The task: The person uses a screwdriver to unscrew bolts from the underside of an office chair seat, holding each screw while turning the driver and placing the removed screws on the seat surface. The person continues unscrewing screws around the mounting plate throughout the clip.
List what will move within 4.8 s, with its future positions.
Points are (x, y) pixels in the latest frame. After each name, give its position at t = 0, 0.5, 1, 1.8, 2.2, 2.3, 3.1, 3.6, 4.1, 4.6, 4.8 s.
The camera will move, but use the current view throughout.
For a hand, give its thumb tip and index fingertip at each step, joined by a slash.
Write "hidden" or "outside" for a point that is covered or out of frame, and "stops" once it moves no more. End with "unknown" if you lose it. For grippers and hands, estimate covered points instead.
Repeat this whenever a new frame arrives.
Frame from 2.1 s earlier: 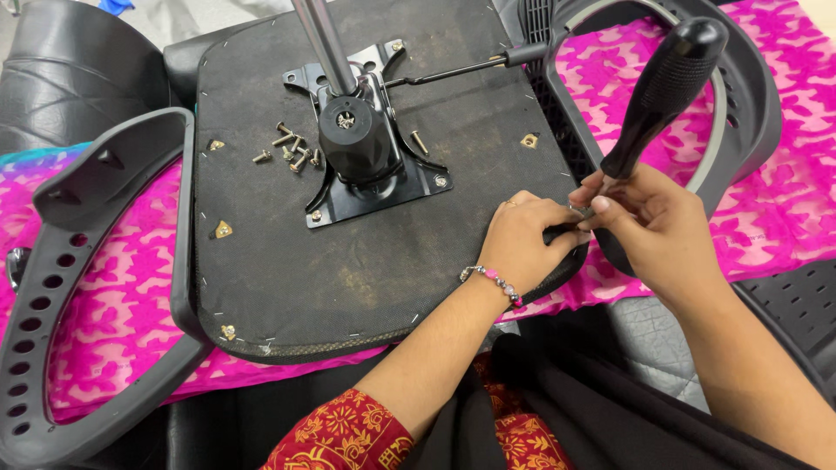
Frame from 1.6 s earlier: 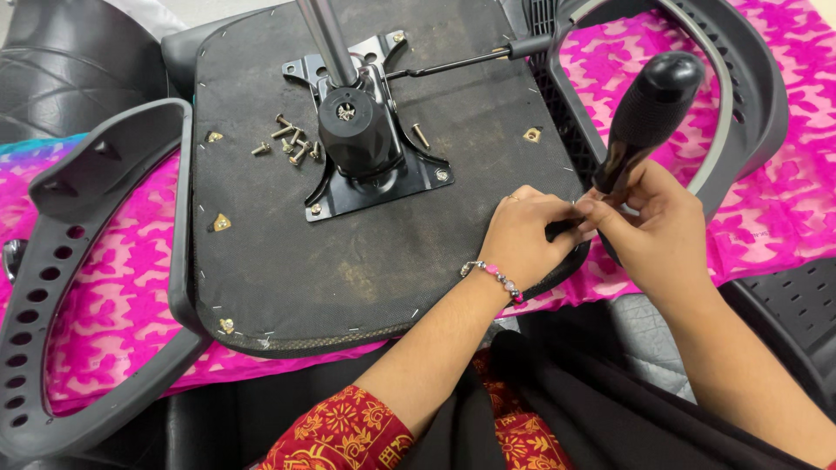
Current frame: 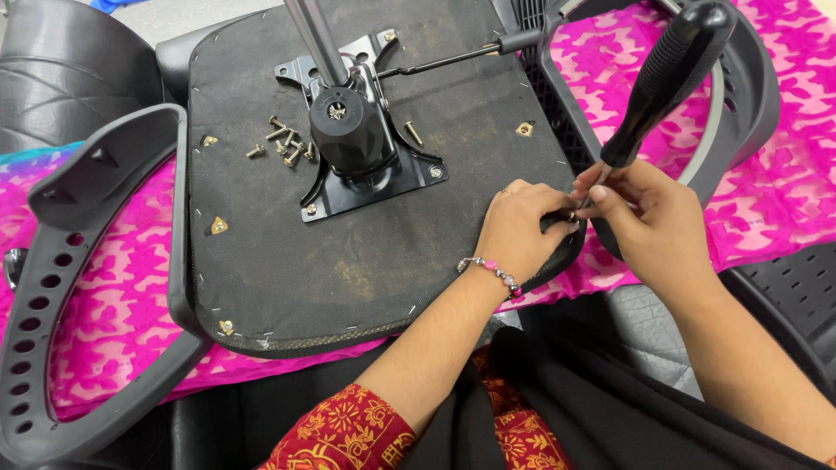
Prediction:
black-handled screwdriver: (649, 104) (650, 123) (661, 131) (629, 130) (641, 128) (637, 133) (598, 132) (659, 137) (657, 147) (619, 156) (656, 150)
right hand: (594, 189)/(587, 180) (582, 199)/(581, 183) (588, 196)/(594, 187) (578, 198)/(586, 187) (592, 197)/(591, 183) (588, 199)/(594, 185) (600, 190)/(607, 136) (623, 185)/(608, 162) (589, 181)/(632, 150) (563, 187)/(594, 171) (585, 190)/(586, 165)

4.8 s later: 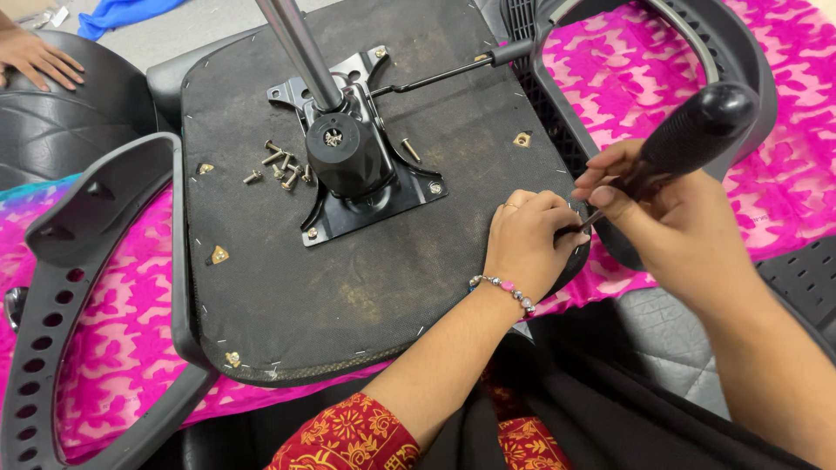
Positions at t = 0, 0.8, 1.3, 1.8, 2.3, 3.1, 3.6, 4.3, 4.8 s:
black-handled screwdriver: (666, 154) (686, 143) (623, 175) (632, 142) (692, 145) (628, 143) (614, 154) (642, 130) (601, 142)
left hand: (584, 239)/(577, 227) (586, 237)/(578, 227) (582, 231)/(581, 218) (591, 234)/(587, 226) (596, 235)/(591, 223) (591, 236)/(587, 232) (591, 235)/(588, 230) (596, 237)/(587, 222) (598, 237)/(597, 223)
right hand: (595, 198)/(594, 172) (606, 182)/(622, 170) (567, 207)/(584, 199) (569, 192)/(608, 204) (613, 139)/(627, 190) (570, 208)/(584, 222) (557, 166)/(567, 178) (598, 179)/(588, 181) (545, 195)/(582, 213)

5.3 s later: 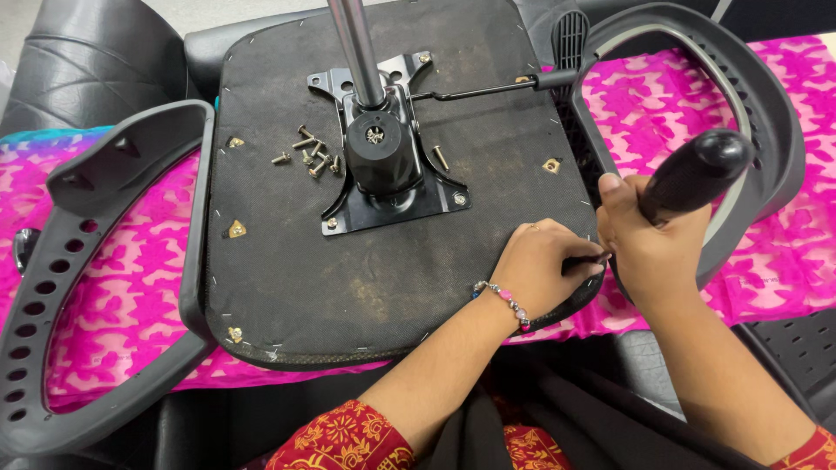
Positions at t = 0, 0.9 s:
black-handled screwdriver: (674, 189) (525, 185)
left hand: (598, 268)/(601, 255) (310, 168)/(295, 146)
right hand: (608, 178)/(619, 229) (501, 207)/(509, 197)

